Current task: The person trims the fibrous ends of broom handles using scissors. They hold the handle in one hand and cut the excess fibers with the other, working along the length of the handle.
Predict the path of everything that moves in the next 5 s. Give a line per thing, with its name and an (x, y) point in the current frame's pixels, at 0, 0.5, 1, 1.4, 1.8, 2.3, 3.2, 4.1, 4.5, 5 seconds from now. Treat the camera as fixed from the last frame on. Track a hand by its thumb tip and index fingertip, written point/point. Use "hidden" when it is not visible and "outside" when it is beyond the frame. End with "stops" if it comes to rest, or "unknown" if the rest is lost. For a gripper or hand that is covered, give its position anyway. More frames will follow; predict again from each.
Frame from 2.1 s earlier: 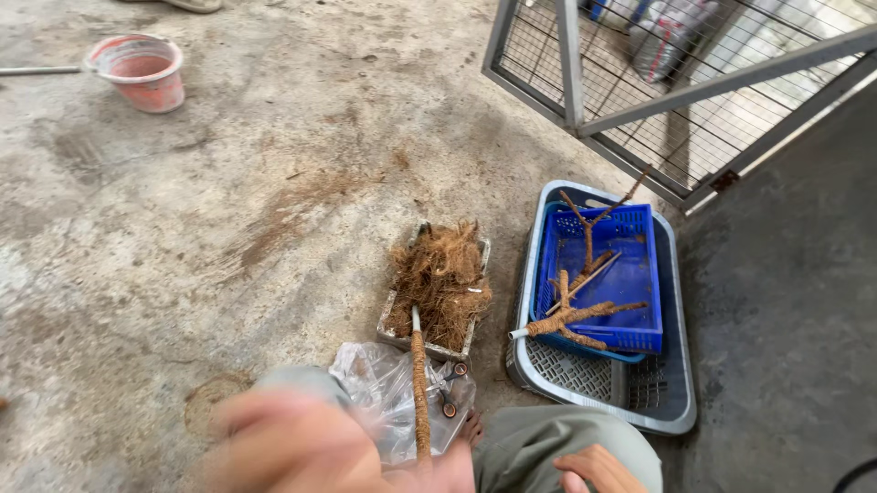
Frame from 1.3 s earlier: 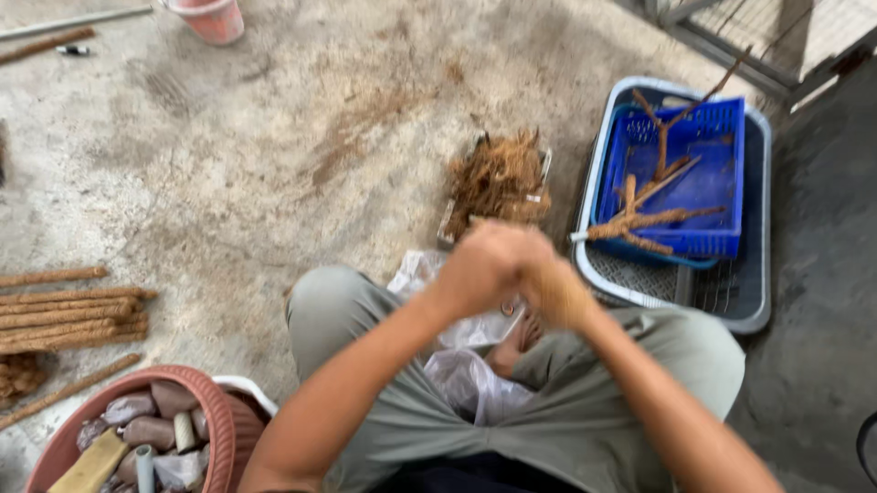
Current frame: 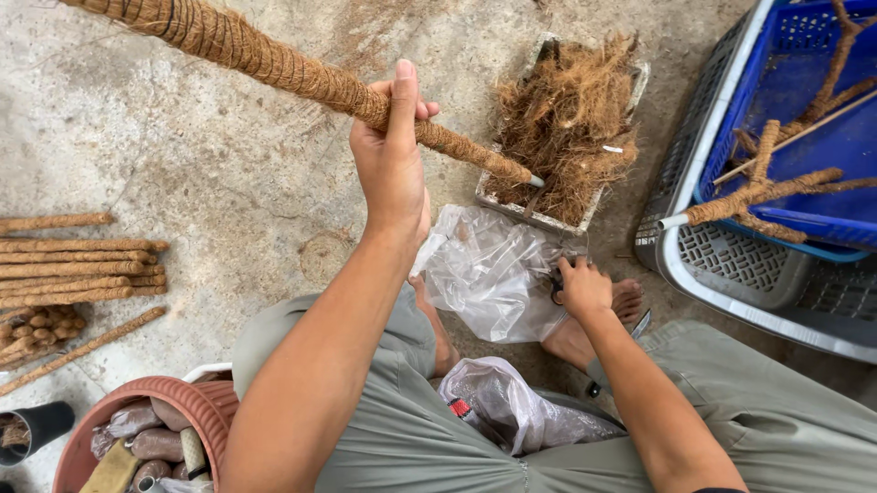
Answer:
coir-wrapped pole with grey pipe end: (367, 105) (375, 123) (432, 136) (460, 138) (461, 174) (436, 176) (471, 191) (475, 219) (499, 239) (497, 257)
black-handled scissors: (555, 274) (567, 293) (598, 294) (542, 218) (539, 214) (547, 230) (550, 223) (556, 233) (563, 233) (563, 245)
left hand: (402, 77)/(413, 109) (439, 84)/(443, 132) (473, 93)/(461, 148) (494, 103)/(478, 156) (492, 144)/(475, 185) (476, 142)/(461, 180) (514, 169)/(493, 206) (521, 205)/(486, 228) (544, 231)/(504, 245) (543, 248)/(502, 249)
right hand: (559, 296)/(563, 262) (568, 304)/(576, 291) (596, 320)/(595, 295) (533, 251)/(529, 240) (528, 250)/(519, 242) (522, 264)/(529, 252) (526, 263)/(527, 252) (530, 274)/(540, 277) (538, 275)/(542, 263) (538, 287)/(554, 286)

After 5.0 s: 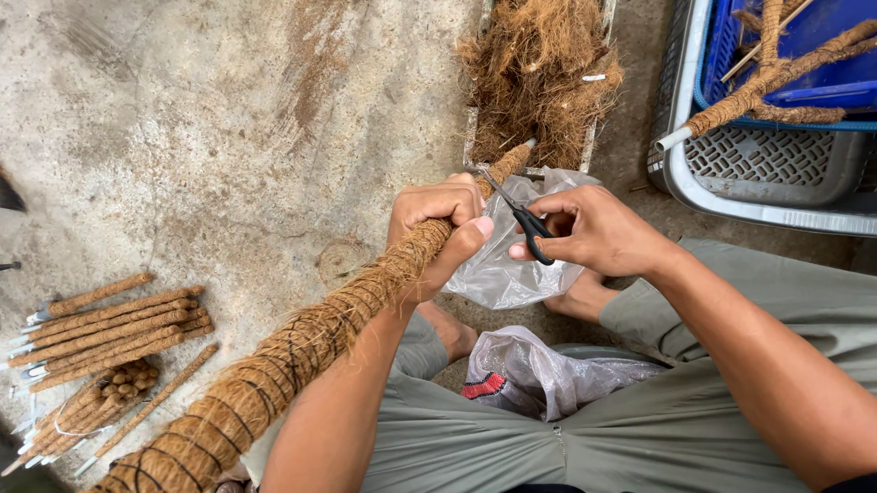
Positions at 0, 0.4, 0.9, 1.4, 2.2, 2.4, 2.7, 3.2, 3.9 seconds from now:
coir-wrapped pole with grey pipe end: (408, 259) (417, 265) (406, 263) (409, 265) (403, 255) (405, 254) (405, 254) (419, 267) (368, 222)
black-handled scissors: (518, 212) (523, 212) (550, 192) (539, 189) (548, 183) (537, 193) (544, 186) (548, 180) (523, 196)
left hand: (490, 224)/(450, 236) (496, 238)/(454, 246) (485, 235)/(444, 249) (488, 236)/(445, 251) (481, 231)/(443, 247) (482, 230)/(444, 246) (481, 232)/(442, 246) (494, 251)/(453, 255) (429, 190)/(414, 219)
right hand: (520, 255)/(541, 249) (522, 257)/(532, 246) (544, 230)/(556, 223) (535, 223)/(547, 223) (543, 218)/(552, 220) (532, 225)/(546, 223) (537, 220)/(545, 217) (546, 220)/(555, 212) (515, 224)/(532, 217)

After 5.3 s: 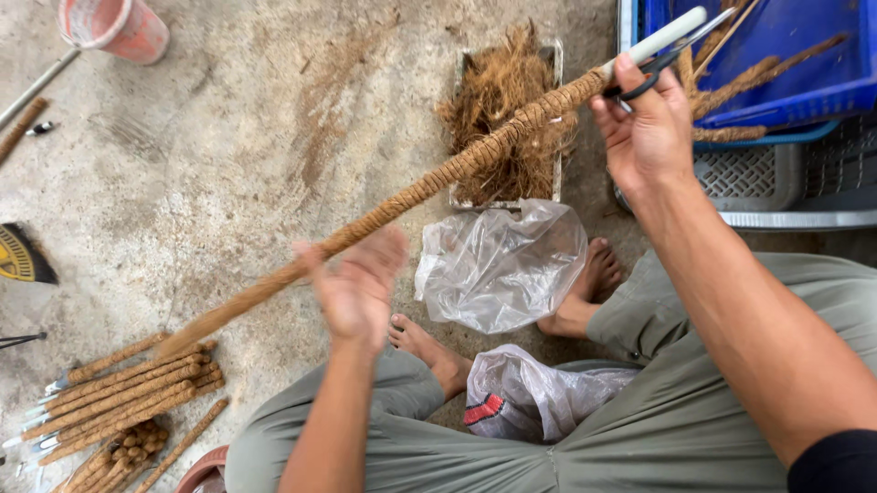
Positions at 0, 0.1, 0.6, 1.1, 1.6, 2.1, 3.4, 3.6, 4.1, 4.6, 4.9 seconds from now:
coir-wrapped pole with grey pipe end: (438, 179) (468, 162) (497, 184) (459, 137) (416, 125) (352, 166) (373, 252) (361, 254) (353, 282) (360, 292) (370, 289)
black-handled scissors: (660, 62) (681, 36) outside (542, 89) (591, 49) (460, 195) (438, 278) (449, 269) (423, 287) (440, 287) (443, 291)
left hand: (309, 240)/(374, 256) (435, 256)/(465, 265) (507, 177)/(505, 173) (483, 117)/(466, 98) (447, 93)/(428, 86) (327, 91)/(345, 98) (355, 272)/(352, 296) (285, 293)/(326, 293) (231, 390)/(309, 340) (203, 430)/(305, 375) (224, 426)/(317, 382)
right hand: (625, 55)/(622, 66) (628, 45)/(627, 49) (562, 63)/(576, 35) (562, 128)/(565, 56) (539, 98)/(558, 64) (439, 231)/(447, 227) (432, 325)/(438, 304) (437, 318)/(438, 287) (420, 330)/(437, 317) (437, 332)/(467, 319) (443, 340)/(479, 319)

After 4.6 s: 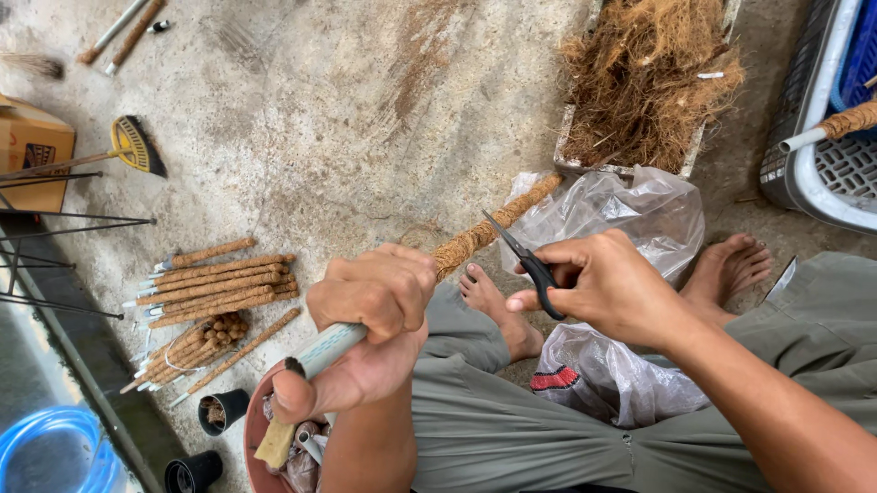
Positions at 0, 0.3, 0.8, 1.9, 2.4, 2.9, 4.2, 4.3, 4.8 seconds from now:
coir-wrapped pole with grey pipe end: (441, 260) (454, 260) (457, 259) (472, 261) (476, 263) (479, 263) (502, 280) stops
black-handled scissors: (523, 256) (525, 261) (547, 270) (537, 259) (538, 267) (545, 261) (564, 272) (552, 275) (549, 277)
left hand: (265, 394)/(371, 338) (285, 402)/(383, 348) (287, 392)/(383, 345) (312, 412)/(397, 356) (304, 420)/(399, 358) (317, 418)/(400, 363) (457, 424)/(413, 384) (467, 422)/(419, 385) (406, 423)/(413, 381)
right hand: (513, 307)/(549, 297) (518, 316)/(562, 298) (534, 322)/(539, 289) (535, 313)/(562, 289) (536, 326)/(574, 302) (542, 320)/(581, 292) (559, 335)/(612, 303) (553, 335)/(609, 304) (541, 333)/(603, 307)

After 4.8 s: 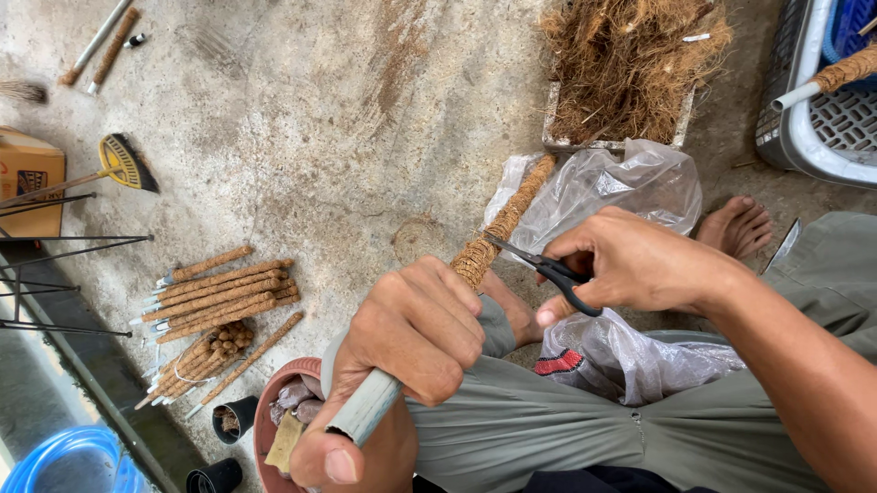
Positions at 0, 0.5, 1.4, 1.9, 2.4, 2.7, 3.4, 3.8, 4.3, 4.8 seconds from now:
coir-wrapped pole with grey pipe end: (469, 266) (463, 260) (451, 249) (473, 267) (482, 249) (475, 248) (482, 249) (490, 254) (483, 254) (446, 275)
black-handled scissors: (539, 262) (531, 256) (517, 253) (526, 253) (533, 237) (527, 241) (537, 265) (532, 265) (530, 270) (561, 278)
left hand: (370, 416)/(394, 376) (317, 415)/(403, 360) (289, 362)/(363, 344) (339, 421)/(385, 371) (359, 376)/(423, 344) (305, 360)/(413, 327) (299, 398)/(404, 368) (349, 399)/(405, 381) (321, 402)/(411, 376) (341, 378)/(429, 357)
right hand: (534, 319)/(595, 287) (532, 318)/(587, 284) (506, 312)/(578, 277) (526, 324)/(585, 279) (525, 300)/(585, 266) (514, 312)/(586, 274) (523, 336)/(586, 294) (522, 325)/(585, 298) (528, 348)/(602, 303) (545, 333)/(559, 292)

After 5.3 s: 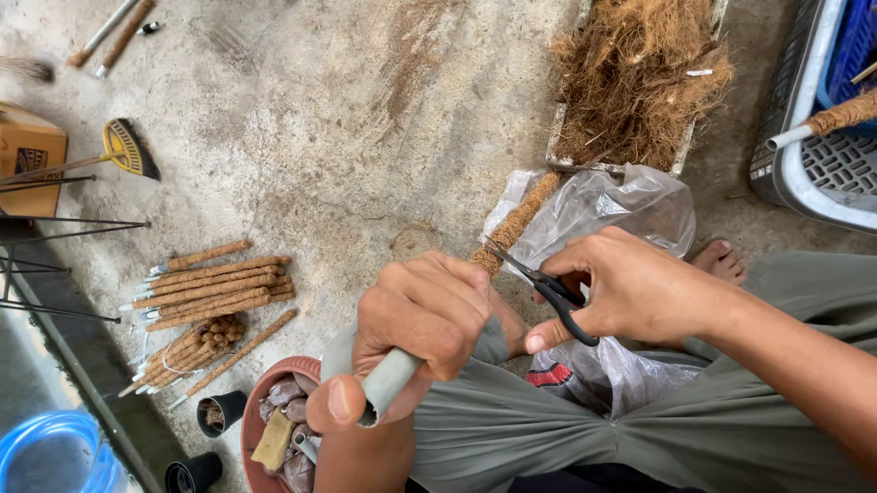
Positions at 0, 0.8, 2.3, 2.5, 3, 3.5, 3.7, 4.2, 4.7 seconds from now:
coir-wrapped pole with grey pipe end: (480, 267) (498, 273) (502, 280) (505, 280) (501, 280) (509, 284) (518, 285) (495, 278) (414, 266)
black-handled scissors: (539, 279) (549, 267) (567, 262) (571, 273) (570, 266) (570, 259) (570, 272) (566, 263) (546, 248)
left hand: (336, 388)/(409, 368) (352, 424)/(415, 389) (377, 426)/(415, 402) (384, 423)/(416, 400) (361, 429)/(411, 402) (351, 446)/(415, 402) (374, 447)/(427, 403) (357, 432)/(414, 388) (393, 310)/(437, 287)
right hand: (530, 349)/(598, 305) (554, 335)/(612, 292) (554, 321)/(614, 289) (561, 342)/(626, 299) (565, 334)/(625, 292) (565, 324)/(625, 286) (565, 339)/(623, 289) (555, 321)/(617, 281) (528, 293)/(559, 276)

